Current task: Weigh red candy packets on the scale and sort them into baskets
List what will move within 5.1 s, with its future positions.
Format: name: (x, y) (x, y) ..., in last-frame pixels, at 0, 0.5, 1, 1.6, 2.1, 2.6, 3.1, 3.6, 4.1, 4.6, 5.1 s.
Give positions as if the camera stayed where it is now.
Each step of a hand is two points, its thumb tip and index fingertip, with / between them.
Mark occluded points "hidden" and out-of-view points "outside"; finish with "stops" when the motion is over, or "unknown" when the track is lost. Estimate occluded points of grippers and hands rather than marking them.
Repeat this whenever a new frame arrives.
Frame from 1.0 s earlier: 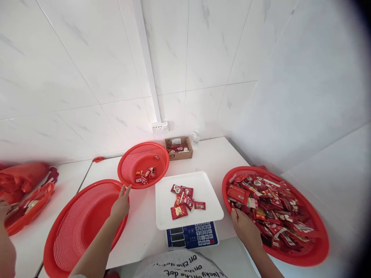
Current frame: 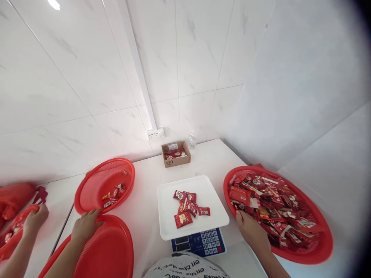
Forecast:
red plastic mesh basket: (97, 253) (111, 238) (122, 207) (134, 176) stops
red plastic mesh basket: (106, 187) (71, 195) stops
left hand: (100, 219)/(102, 210) (82, 224)/(69, 221) unknown

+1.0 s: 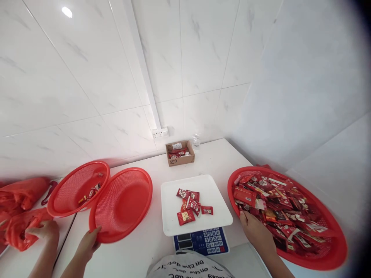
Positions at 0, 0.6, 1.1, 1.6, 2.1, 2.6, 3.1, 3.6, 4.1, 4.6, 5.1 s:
red plastic mesh basket: (128, 202) (138, 173) stops

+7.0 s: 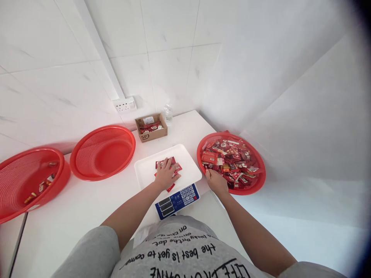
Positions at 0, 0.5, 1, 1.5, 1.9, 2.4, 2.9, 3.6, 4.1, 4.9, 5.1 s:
red plastic mesh basket: (103, 153) (103, 153) (103, 153) (103, 153) (103, 153) (107, 162) (102, 168) stops
left hand: (180, 175)/(178, 164) (176, 179)/(172, 163) (170, 184)/(165, 162) (170, 177)/(164, 159) (135, 172)/(125, 162) (115, 189)/(113, 184) (153, 176)/(151, 167) (170, 175)/(173, 157) (169, 165)/(173, 160) (171, 157)/(169, 154) (171, 158)/(169, 155)
right hand: (207, 171)/(205, 174) (203, 171)/(202, 164) (164, 175)/(164, 161) (164, 171)/(166, 160) (159, 174)/(162, 162) (161, 170)/(162, 161) (162, 172)/(162, 162) (172, 170)/(170, 160) (174, 165)/(168, 160) (172, 158)/(173, 153) (169, 158)/(171, 155)

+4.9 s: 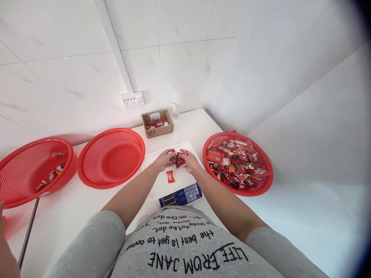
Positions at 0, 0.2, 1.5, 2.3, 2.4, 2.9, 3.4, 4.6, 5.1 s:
bunch of red candy packets: (177, 160) (177, 161) (156, 177) (167, 174) (167, 173) (167, 172) (168, 170) (118, 151) (118, 151)
left hand: (177, 154)/(175, 151) (178, 155)/(175, 152) (155, 167)/(157, 166) (167, 169)/(168, 169) (166, 170)/(167, 170) (164, 166)/(168, 167) (164, 168)/(167, 165) (119, 187)/(119, 180) (126, 172)/(126, 168)
right hand: (178, 155)/(179, 150) (175, 155)/(177, 152) (173, 173)/(167, 170) (168, 170)/(167, 166) (168, 171)/(167, 167) (167, 170)/(166, 165) (169, 166)/(169, 160) (193, 161)/(192, 155) (213, 172)/(212, 169)

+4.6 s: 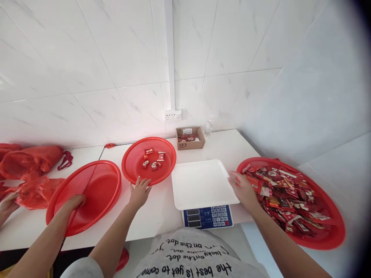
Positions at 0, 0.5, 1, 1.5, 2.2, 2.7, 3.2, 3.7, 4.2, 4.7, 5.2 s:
left hand: (151, 186)/(152, 180) (158, 174)/(158, 170) (162, 176)/(160, 170) (163, 178)/(161, 170) (164, 178)/(165, 169) (164, 177)/(165, 169) (162, 176)/(163, 169) (173, 169)/(171, 163) (224, 176)/(224, 171) (257, 188)/(257, 173) (266, 193)/(269, 186)
right hand: (227, 178)/(226, 173) (249, 197)/(246, 194) (249, 197)/(246, 196) (249, 197)/(247, 199) (246, 206)/(251, 202) (244, 205)/(252, 203) (242, 204)/(251, 200) (252, 194)/(249, 198) (267, 192)/(259, 181) (282, 188)/(272, 179) (267, 175)/(261, 169)

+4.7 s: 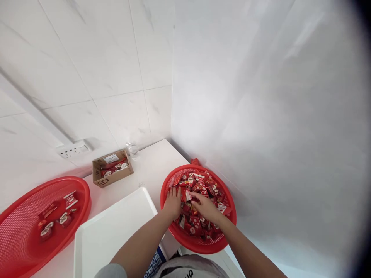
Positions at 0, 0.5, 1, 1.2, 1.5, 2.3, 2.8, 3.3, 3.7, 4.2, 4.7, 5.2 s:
square red-orange snack packet: hidden (183, 205) (172, 209) (163, 210) (129, 223) (127, 226) (127, 226) (125, 226) (107, 240) (98, 251) stops
pair of small red candy packets: hidden hidden hidden hidden hidden hidden hidden hidden hidden (194, 197) (131, 246) (131, 246)
left hand: (180, 207)/(180, 188) (183, 214)/(186, 202) (180, 208)/(176, 201) (169, 208)/(164, 201) (135, 221)/(125, 212) (113, 252)/(113, 236) (104, 270)/(107, 251) (134, 250)/(137, 231) (119, 261)/(122, 247) (110, 269)/(113, 252) (123, 271)/(119, 241) unknown
right hand: (193, 200)/(187, 192) (183, 190)/(180, 184) (191, 195)/(186, 185) (196, 199)/(190, 189) (178, 206)/(172, 199) (179, 199)/(179, 194) (177, 188)/(175, 187) (184, 212)/(183, 196) (197, 211)/(194, 202) (187, 199)/(187, 191) (159, 221)/(156, 207) (191, 205)/(191, 193)

